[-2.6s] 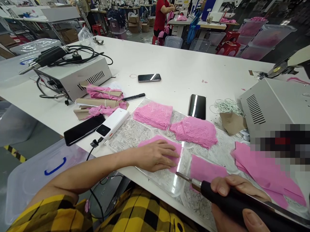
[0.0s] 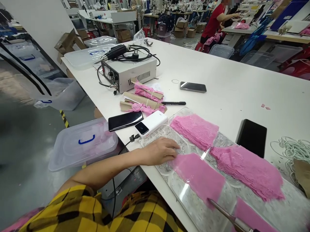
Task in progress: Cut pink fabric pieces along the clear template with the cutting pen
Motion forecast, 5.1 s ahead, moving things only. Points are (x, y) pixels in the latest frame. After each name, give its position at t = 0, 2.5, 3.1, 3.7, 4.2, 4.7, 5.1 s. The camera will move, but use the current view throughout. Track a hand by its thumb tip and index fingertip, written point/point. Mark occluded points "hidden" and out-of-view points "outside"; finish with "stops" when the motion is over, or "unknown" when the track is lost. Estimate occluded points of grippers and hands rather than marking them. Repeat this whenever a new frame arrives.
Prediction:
black cutting pen with metal tip: hidden (226, 201) (208, 188) (206, 186) (273, 196) outside (295, 204)
left hand: (177, 159)/(174, 160) (162, 156)/(174, 162) (164, 158)/(175, 163) (164, 158)/(175, 163) (174, 163)/(183, 164) (189, 169)/(195, 165) (188, 170)/(193, 166)

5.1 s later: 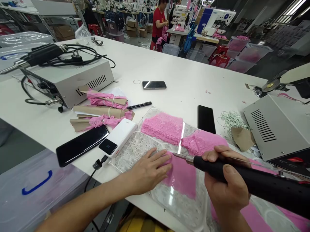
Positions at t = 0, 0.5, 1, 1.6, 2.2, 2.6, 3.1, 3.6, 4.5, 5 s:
black cutting pen with metal tip: (242, 177) (233, 172) (234, 174) outside outside (303, 203) (302, 201) (298, 207) (301, 213) (289, 211)
left hand: (168, 175)/(172, 167) (168, 174)/(172, 167) (168, 174)/(172, 167) (185, 185)/(192, 182) (195, 185)/(198, 174) (198, 184)/(200, 174) (197, 185)/(199, 174) (193, 206)/(200, 196) (199, 212)/(203, 201) (198, 212)/(200, 200)
right hand: (225, 166)/(224, 157) (214, 160)/(215, 153) (208, 159)/(210, 157) (282, 186)/(284, 174) (276, 183)/(276, 174) (267, 180)/(267, 172) (262, 176)/(265, 175) (279, 195)/(274, 187) (285, 201)/(277, 192) (272, 199)/(268, 194)

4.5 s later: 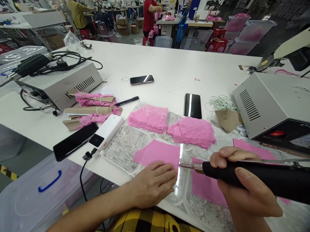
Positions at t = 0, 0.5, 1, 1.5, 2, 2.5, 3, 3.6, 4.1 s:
black cutting pen with metal tip: (248, 175) (240, 175) (234, 162) (218, 156) (215, 154) (202, 151) (203, 150) (201, 149) (189, 149)
left hand: (176, 188)/(180, 180) (176, 189)/(179, 179) (150, 163)/(157, 153) (154, 165)/(158, 150) (154, 166)/(158, 149) (155, 166)/(158, 149) (148, 169)/(153, 153) (148, 171)/(153, 156) (138, 177)/(144, 162)
right hand: (237, 168)/(232, 160) (229, 168)/(226, 164) (222, 150)/(223, 145) (207, 148)/(208, 143) (202, 145)/(204, 142) (188, 141)/(190, 140) (194, 143)/(197, 139) (191, 143)/(194, 141) (178, 142)/(180, 138)

